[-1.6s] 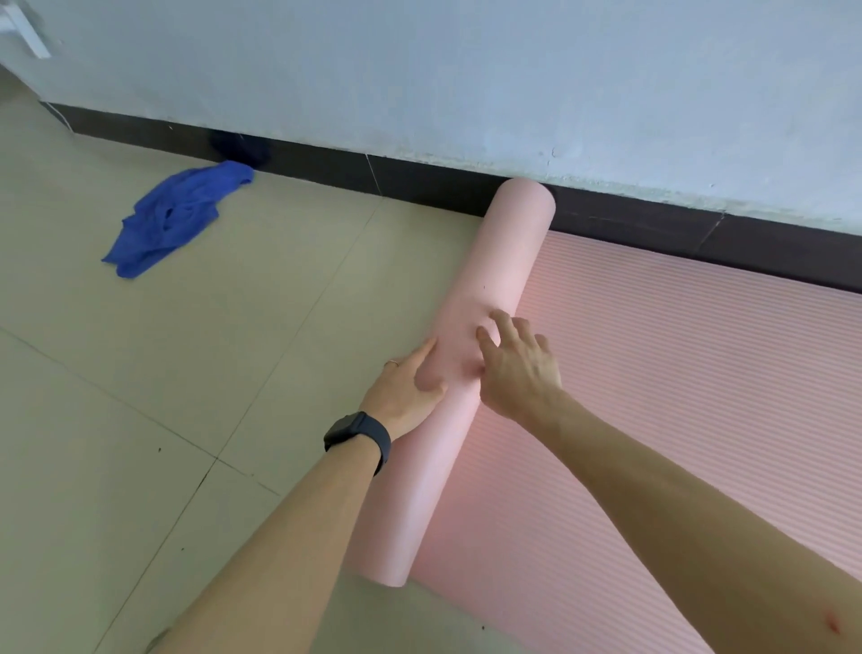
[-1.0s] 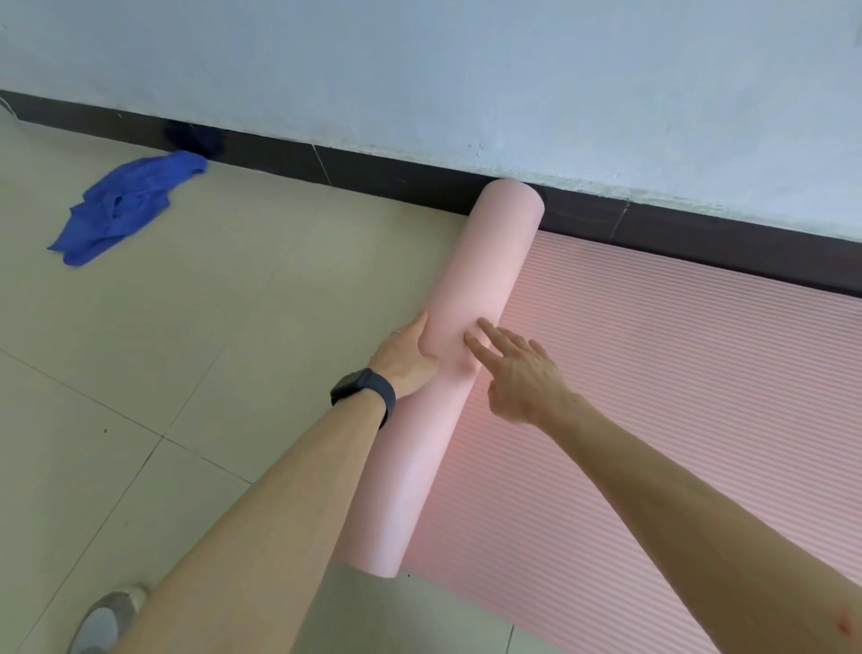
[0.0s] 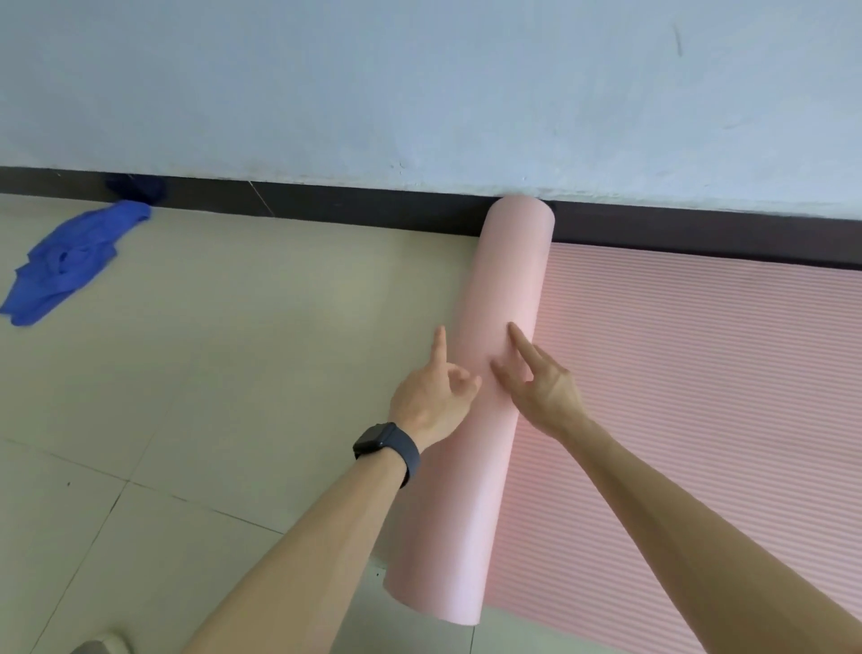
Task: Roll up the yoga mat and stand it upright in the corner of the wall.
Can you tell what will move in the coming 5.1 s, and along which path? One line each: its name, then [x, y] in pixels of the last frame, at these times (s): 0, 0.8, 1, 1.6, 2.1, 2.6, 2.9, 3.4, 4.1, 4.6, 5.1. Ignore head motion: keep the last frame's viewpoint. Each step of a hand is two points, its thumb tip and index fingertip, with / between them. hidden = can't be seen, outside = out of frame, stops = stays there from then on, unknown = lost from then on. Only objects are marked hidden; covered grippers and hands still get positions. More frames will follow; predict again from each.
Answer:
pink yoga mat: [481, 391] [521, 399] [539, 403] [614, 417] [702, 442] [803, 463] outside outside outside outside outside
left hand: [475, 376]/[440, 325] [497, 398]/[488, 347] [527, 400]/[518, 353] [571, 393]/[586, 345] [682, 399]/[706, 371] [769, 445]/[797, 383] outside outside outside outside outside
right hand: [495, 358]/[513, 322] [526, 402]/[552, 362] [556, 412]/[576, 374] [618, 473]/[663, 419] [703, 473]/[726, 420] outside [854, 545]/outside outside outside outside outside

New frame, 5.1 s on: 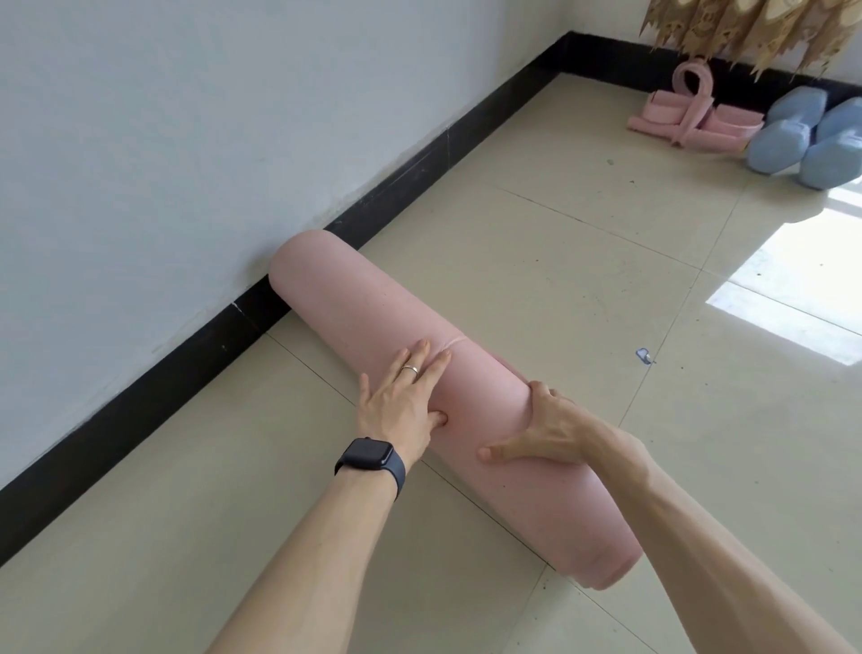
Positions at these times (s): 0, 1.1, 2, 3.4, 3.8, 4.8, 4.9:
pink yoga mat: [454, 394] outside hidden hidden hidden outside outside
left hand: [439, 407]/[442, 342] outside unknown
right hand: [479, 454]/[526, 396] outside unknown

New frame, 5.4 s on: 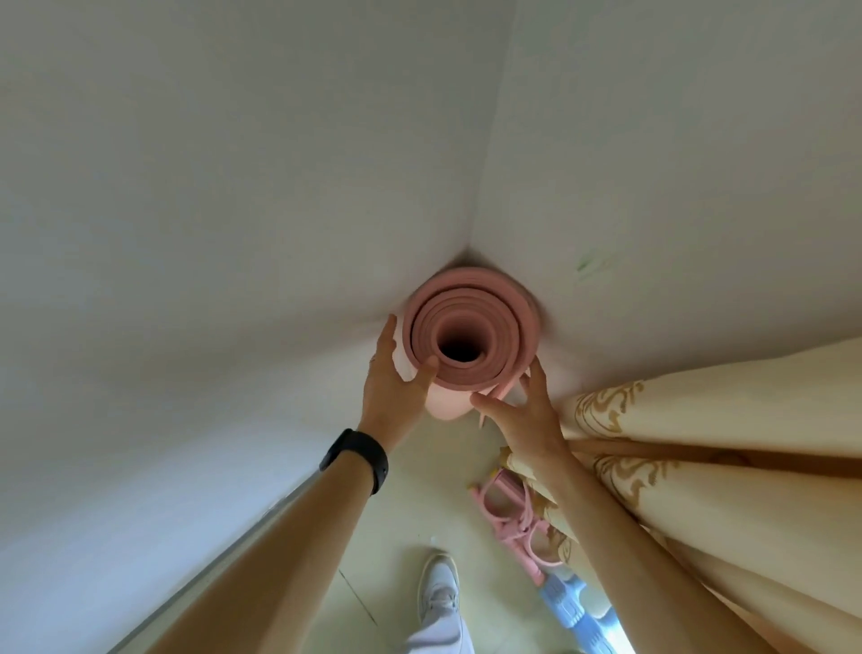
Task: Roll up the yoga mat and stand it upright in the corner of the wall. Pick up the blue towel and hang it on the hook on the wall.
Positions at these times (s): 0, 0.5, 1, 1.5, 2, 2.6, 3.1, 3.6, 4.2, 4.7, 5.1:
left hand: [438, 357]/[393, 316] [453, 366]/[405, 345] [430, 389]/[397, 367] [344, 616]/[334, 534] unknown
right hand: [473, 397]/[514, 347] [473, 398]/[521, 377] [476, 419]/[494, 408] outside/[528, 645] unknown

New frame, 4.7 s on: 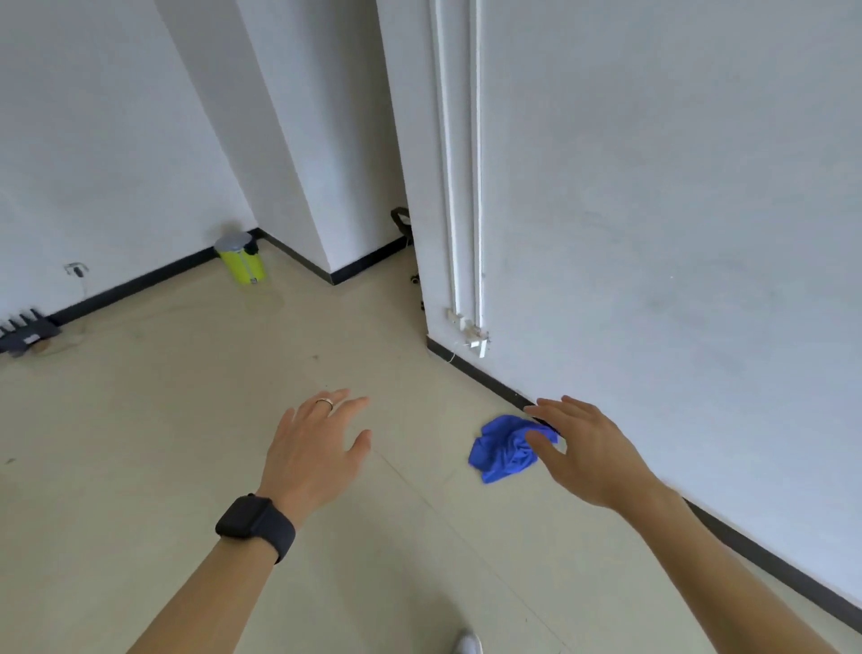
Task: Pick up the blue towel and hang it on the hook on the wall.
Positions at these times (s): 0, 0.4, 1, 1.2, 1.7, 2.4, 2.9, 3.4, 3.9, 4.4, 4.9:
blue towel: [506, 448] [506, 448] [506, 448] [506, 448] [506, 448] [462, 410] [502, 336] [643, 446] outside hidden hidden
left hand: [365, 429]/[365, 397] [390, 345]/[398, 338] [436, 380]/[444, 380] [436, 416]/[442, 415] [447, 461]/[456, 448] [445, 391]/[458, 381] [447, 300]/[476, 298] [570, 403]/[577, 404] outside unknown
right hand: [535, 433]/[527, 408] [481, 376]/[485, 369] [473, 408]/[484, 410] [474, 436]/[483, 439] [473, 462]/[494, 450] [473, 402]/[471, 397] [492, 308]/[493, 310] [629, 367]/[618, 359] unknown

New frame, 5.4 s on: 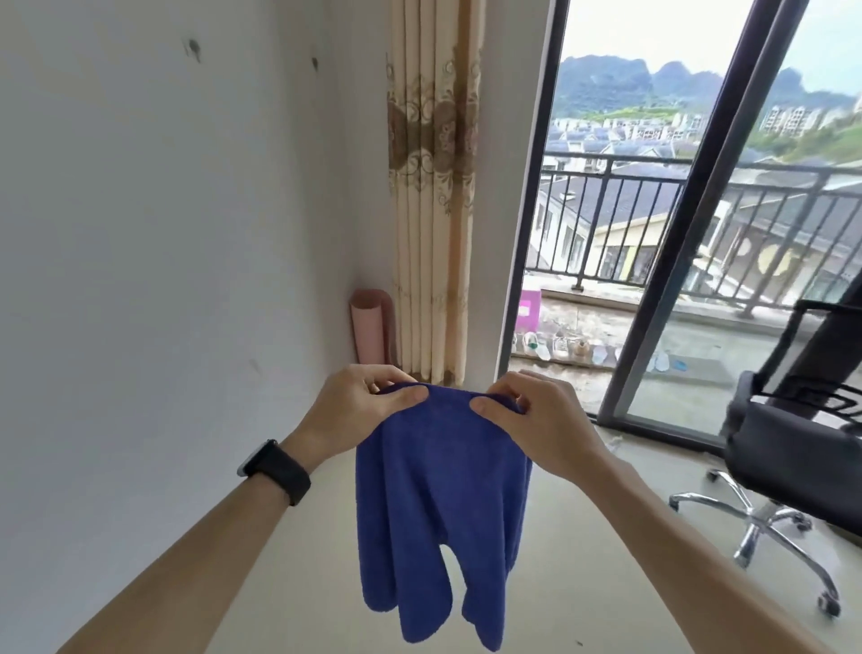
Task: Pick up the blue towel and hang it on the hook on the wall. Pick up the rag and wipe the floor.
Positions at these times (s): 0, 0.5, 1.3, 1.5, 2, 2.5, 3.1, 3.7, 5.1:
blue towel: [442, 492] [455, 331] [373, 237] [348, 213] [325, 150] [336, 116] [336, 131] [337, 178] hidden
left hand: [426, 388]/[426, 392] [431, 292]/[434, 296] [352, 217]/[354, 218] [335, 186]/[334, 190] [302, 92]/[299, 97] [310, 50]/[306, 50] [322, 109]/[320, 97] [315, 269]/[306, 266] outside
right hand: [478, 401]/[487, 412] [480, 304]/[481, 310] [381, 214]/[380, 217] [355, 186]/[353, 188] [323, 100]/[323, 104] [327, 60]/[326, 58] [333, 120]/[329, 106] [324, 242]/[313, 242] [848, 554]/outside

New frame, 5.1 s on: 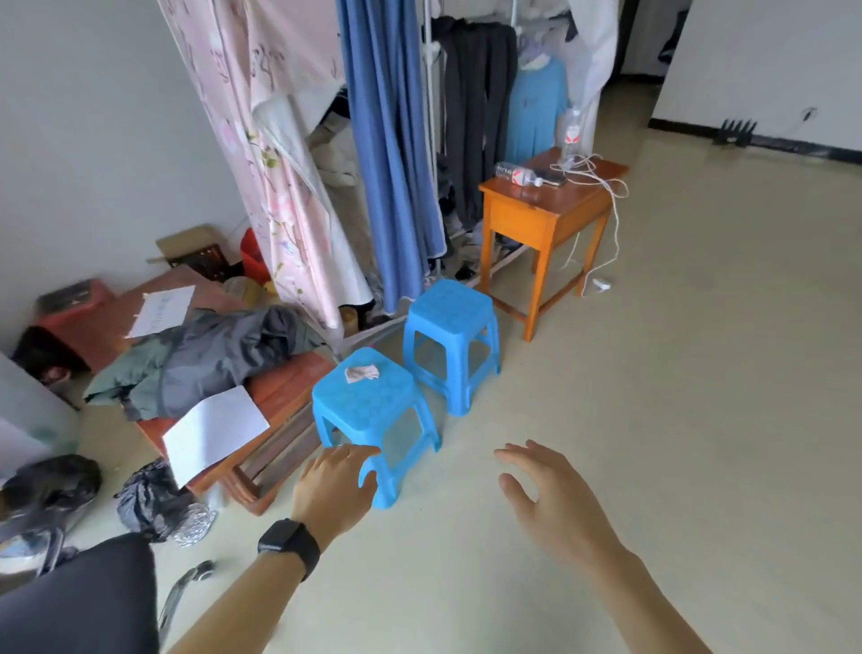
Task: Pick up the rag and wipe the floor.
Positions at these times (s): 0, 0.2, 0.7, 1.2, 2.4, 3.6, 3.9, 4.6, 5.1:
small gray rag: [361, 373] [361, 373] [361, 373] [361, 373] [504, 244] outside outside outside outside
left hand: [372, 468]/[379, 443] [340, 431]/[344, 412] [335, 371]/[338, 364] [349, 402]/[355, 381] [493, 247]/[499, 243] outside outside outside outside
right hand: [506, 474]/[495, 447] [466, 402]/[457, 387] [395, 352]/[395, 348] [385, 395]/[385, 377] [506, 241]/[520, 244] outside outside outside outside

